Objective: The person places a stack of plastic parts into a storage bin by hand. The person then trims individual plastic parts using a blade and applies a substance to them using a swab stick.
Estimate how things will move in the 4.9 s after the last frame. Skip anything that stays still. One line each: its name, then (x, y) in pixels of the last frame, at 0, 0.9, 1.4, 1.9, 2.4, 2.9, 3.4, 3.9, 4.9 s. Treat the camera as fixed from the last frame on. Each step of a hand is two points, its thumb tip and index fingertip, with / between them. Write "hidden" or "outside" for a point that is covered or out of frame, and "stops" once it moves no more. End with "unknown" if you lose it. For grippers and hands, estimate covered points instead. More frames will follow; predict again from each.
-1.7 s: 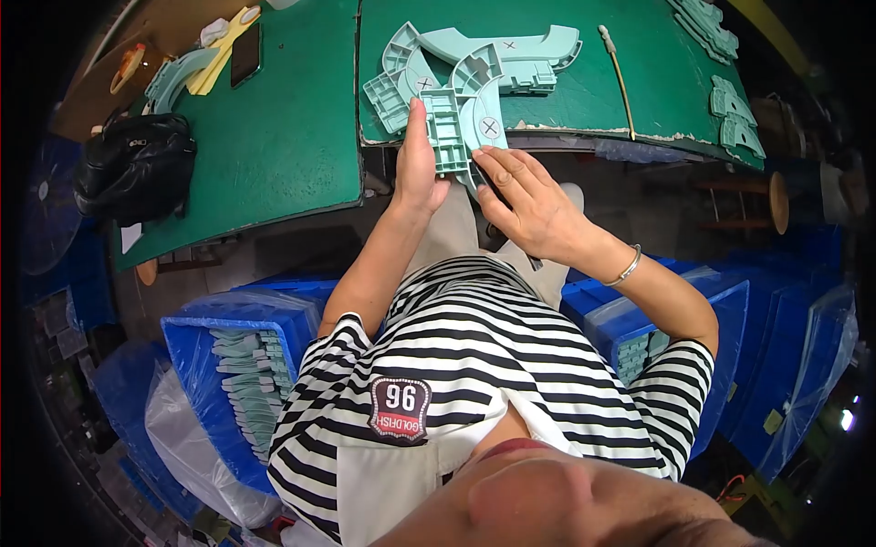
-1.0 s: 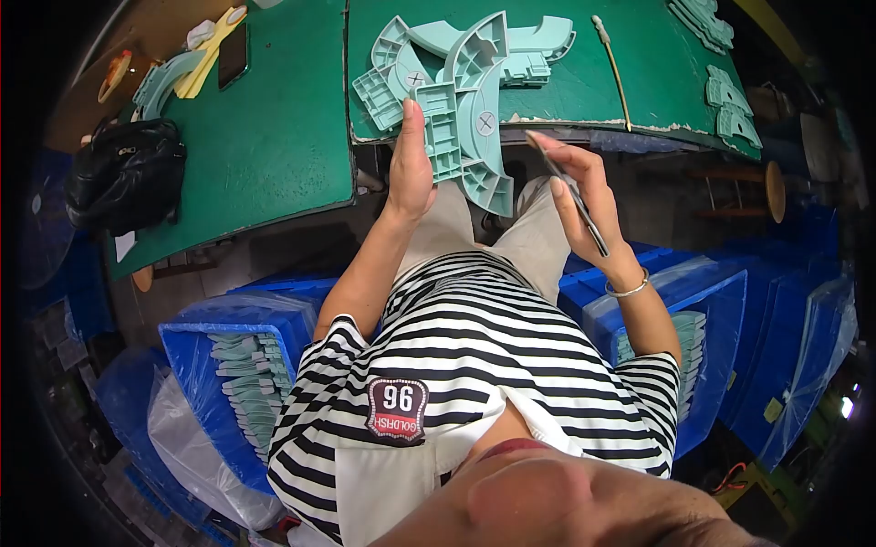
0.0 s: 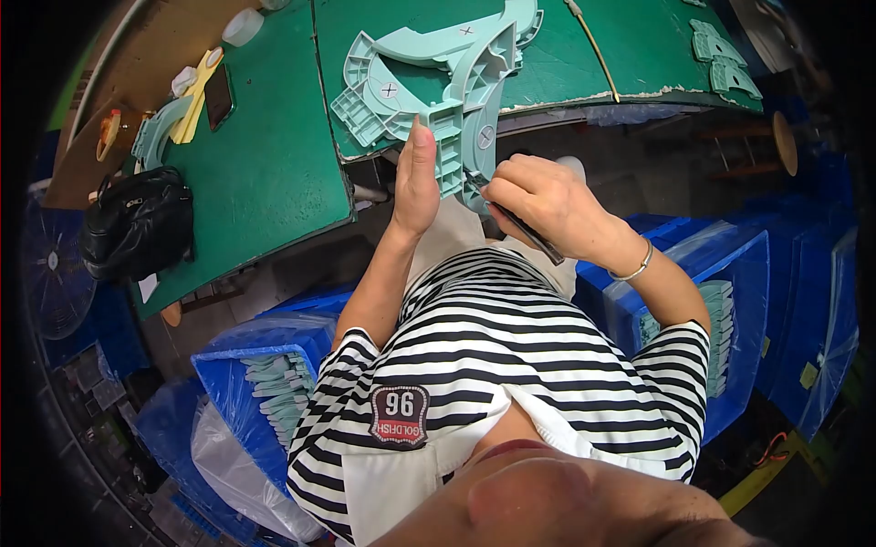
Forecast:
mint green curved plastic part: (468, 126) (450, 118) (442, 117) (442, 122) (440, 130) (429, 128) (421, 123) stops
thin dark trimming blade: (520, 226) (498, 215) (498, 217) (520, 190) (571, 141) (615, 138) (541, 177) (526, 206) (531, 208)
left hand: (415, 129)/(450, 109) (390, 123)/(432, 99) (384, 121)/(416, 95) (385, 119)/(420, 95) (372, 126)/(404, 99) (363, 118)/(397, 94) (354, 115)/(391, 90) stops
right hand: (499, 209)/(506, 198) (490, 201)/(493, 188) (486, 196)/(489, 188) (505, 161)/(506, 151) (547, 131)/(561, 133) (575, 126)/(577, 114) (548, 172)/(534, 141) (513, 208)/(524, 197) (515, 208)/(533, 204)

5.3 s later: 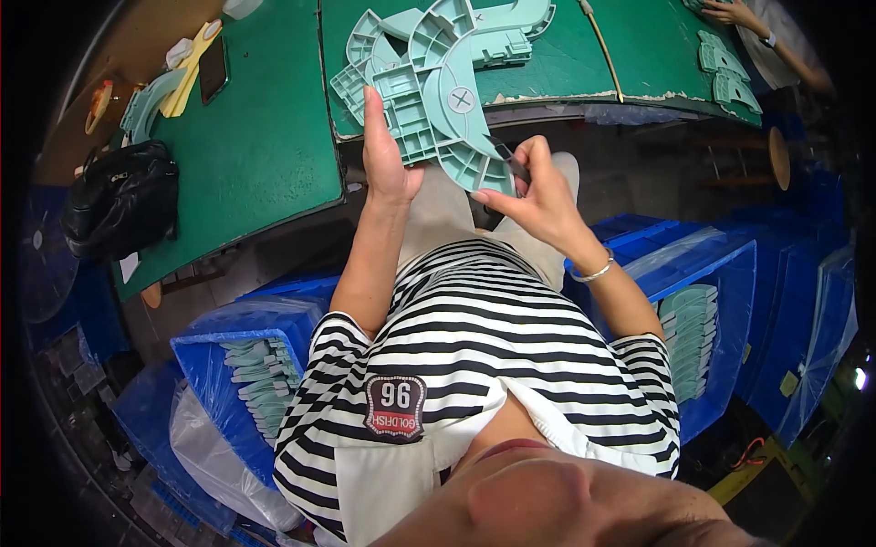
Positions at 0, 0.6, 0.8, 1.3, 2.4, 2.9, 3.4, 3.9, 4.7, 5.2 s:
mint green curved plastic part: (437, 104) (408, 124) (367, 129) (264, 165) (324, 123) (308, 127) (303, 122) (296, 124) (271, 145) (278, 152)
thin dark trimming blade: (512, 160) (522, 137) (537, 96) hidden hidden (476, 174) (473, 185) (497, 174) (435, 184) (435, 107)
wooden swab stick with white tip: (604, 46) (604, 46) (604, 46) (595, 29) (449, 92) (418, 170) (415, 186) (431, 175) (373, 195) (359, 98)
left hand: (365, 91)/(401, 67) (347, 111)/(386, 85) (317, 123)/(355, 95) (237, 167)/(270, 132) (264, 135)/(303, 97) (274, 114)/(316, 93) (279, 109)/(316, 86) (262, 114)/(302, 86) (289, 128)/(287, 109) (300, 134)/(295, 117)
right hand: (483, 191)/(525, 163) (506, 153)/(509, 159) (524, 103)/(519, 109) (599, 41)/(617, 44) (500, 126)/(497, 117) (493, 172)/(485, 163) (478, 184)/(472, 178) (492, 178)/(485, 173) (444, 185)/(435, 177) (435, 110)/(428, 100)

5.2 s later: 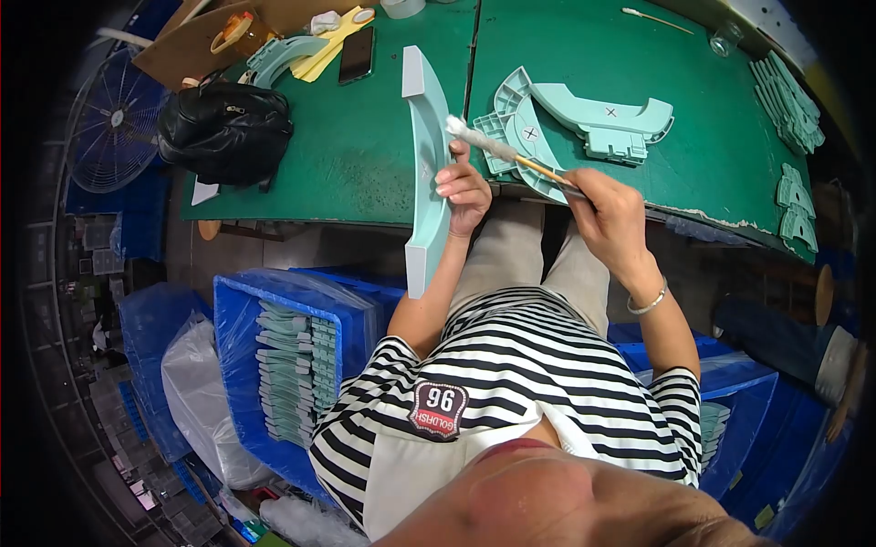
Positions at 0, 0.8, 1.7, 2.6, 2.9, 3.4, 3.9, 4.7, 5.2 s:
mint green curved plastic part: (430, 171) (444, 188) (279, 146) stops
mint green curved plastic part: (519, 131) (519, 131) (519, 131) (519, 131) (521, 138) (462, 142) (510, 168) (454, 165) (449, 176)
thin dark trimming blade: (572, 191) (581, 158) (638, 173) (683, 224) (679, 245) (649, 220) (570, 223) (612, 233) (560, 267)
wooden swab stick with white tip: (515, 157) (529, 127) (598, 128) (659, 171) (660, 195) (618, 176) (525, 192) (567, 199) (511, 253)
left hand: (445, 161)/(448, 145) (461, 182)/(468, 165) (274, 131)/(265, 128) (511, 143)/(511, 115) (517, 140)/(466, 122) (417, 120)/(450, 116) (428, 137)/(479, 136) (394, 132)/(458, 128) (417, 135)/(458, 146)
right hand: (571, 193)/(569, 184) (586, 155)/(582, 144) (630, 167)/(630, 174) (671, 214)/(661, 221) (668, 234)/(656, 243) (635, 218)/(627, 227) (574, 226)/(573, 220) (603, 233)/(604, 228) (566, 267)/(565, 260)

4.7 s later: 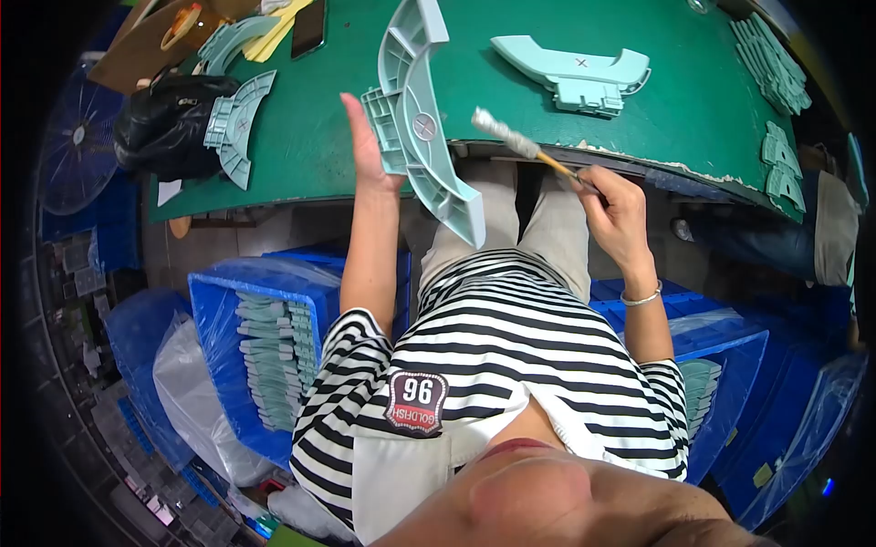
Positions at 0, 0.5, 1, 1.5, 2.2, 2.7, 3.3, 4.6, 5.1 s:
mint green curved plastic part: (411, 126) (406, 139) (386, 157) (379, 161) (395, 166) (419, 160) (470, 125) (503, 164) (484, 147)
thin dark trimming blade: (589, 187) (534, 227) (557, 189) (565, 170) (487, 132) (515, 100) (668, 128) hidden (523, 179)
wooden swab stick with white tip: (537, 153) (479, 215) (495, 163) (506, 136) (421, 105) (450, 68) (661, 107) (664, 132) (664, 132)
left hand: (343, 99)/(411, 87) (369, 100)/(413, 106) (406, 110)/(409, 124) (408, 119)/(406, 127) (433, 133)/(429, 142) (460, 132)/(455, 144) (411, 96)/(457, 93) (467, 119)/(497, 121) (444, 107)/(473, 107)
right hand: (579, 188)/(579, 183) (540, 226)/(538, 219) (551, 192)/(547, 190) (553, 172)/(554, 168) (496, 127)/(495, 122) (522, 104)/(523, 102) (668, 130)/(680, 131) (539, 142)/(552, 163) (521, 184)/(541, 201)

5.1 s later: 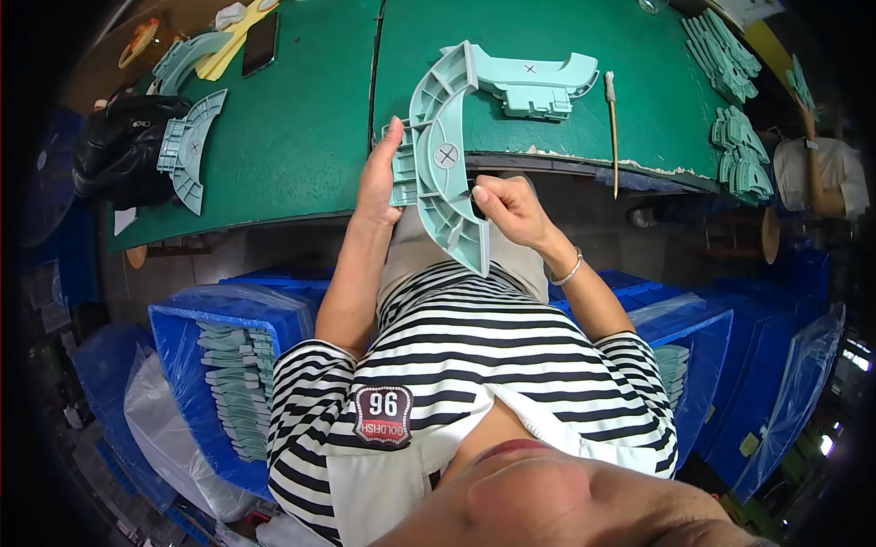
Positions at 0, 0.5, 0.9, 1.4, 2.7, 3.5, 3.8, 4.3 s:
mint green curved plastic part: (434, 159) (436, 154) (434, 158) (430, 151) (429, 150) (419, 135) outside outside
thin dark trimming blade: (475, 189) (475, 157) (482, 153) (459, 168) hidden (526, 167) (561, 172) hidden
left hand: (393, 121)/(422, 120) (388, 113)/(407, 108) (392, 116)/(408, 121) (392, 119)/(398, 142) (394, 122)/(399, 143) (379, 100)/(386, 92) outside outside
right hand: (474, 194)/(493, 209) (472, 167)/(475, 167) (467, 155)/(476, 159) (474, 175)/(474, 177) (482, 171)/(486, 173) (507, 168)/(512, 189) (549, 204)/(563, 178) (551, 210)/(554, 205)

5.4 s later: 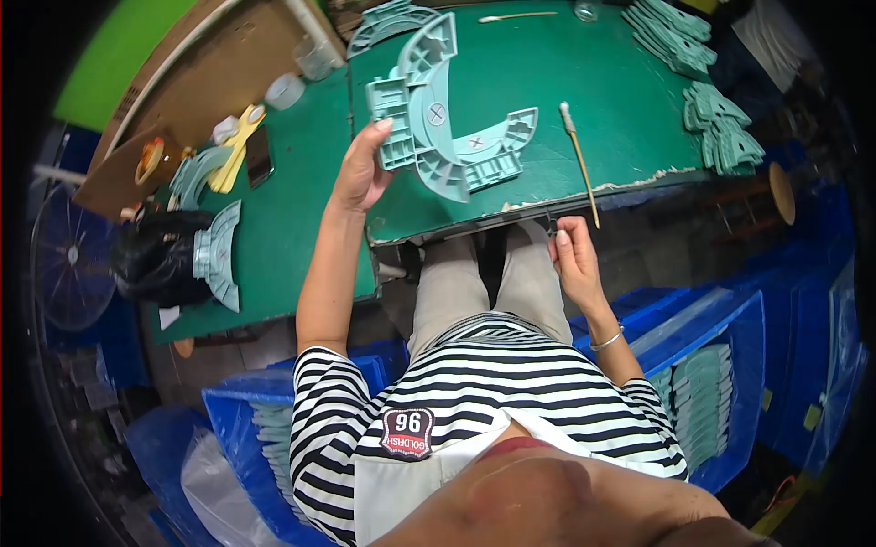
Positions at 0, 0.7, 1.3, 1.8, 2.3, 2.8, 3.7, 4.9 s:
mint green curved plastic part: (422, 115) (422, 219) (417, 212) (401, 212) (412, 217) (414, 218) (418, 226) (430, 227)
thin dark trimming blade: (554, 227) (449, 230) (462, 222) (457, 235) (452, 248) (461, 258) (481, 281) (471, 298)
left hand: (392, 127)/(408, 113) (365, 206)/(401, 193) (364, 200)/(394, 187) (348, 204)/(377, 188) (364, 207)/(393, 194) (366, 207)/(396, 196) (358, 212)/(391, 198) (384, 220)/(424, 219)
right hand: (558, 234)/(553, 230) (453, 229)/(474, 244) (460, 236)/(466, 245) (480, 220)/(492, 235) (456, 244)/(470, 255) (465, 243)/(477, 265) (458, 275)/(449, 263) (442, 287)/(446, 280)

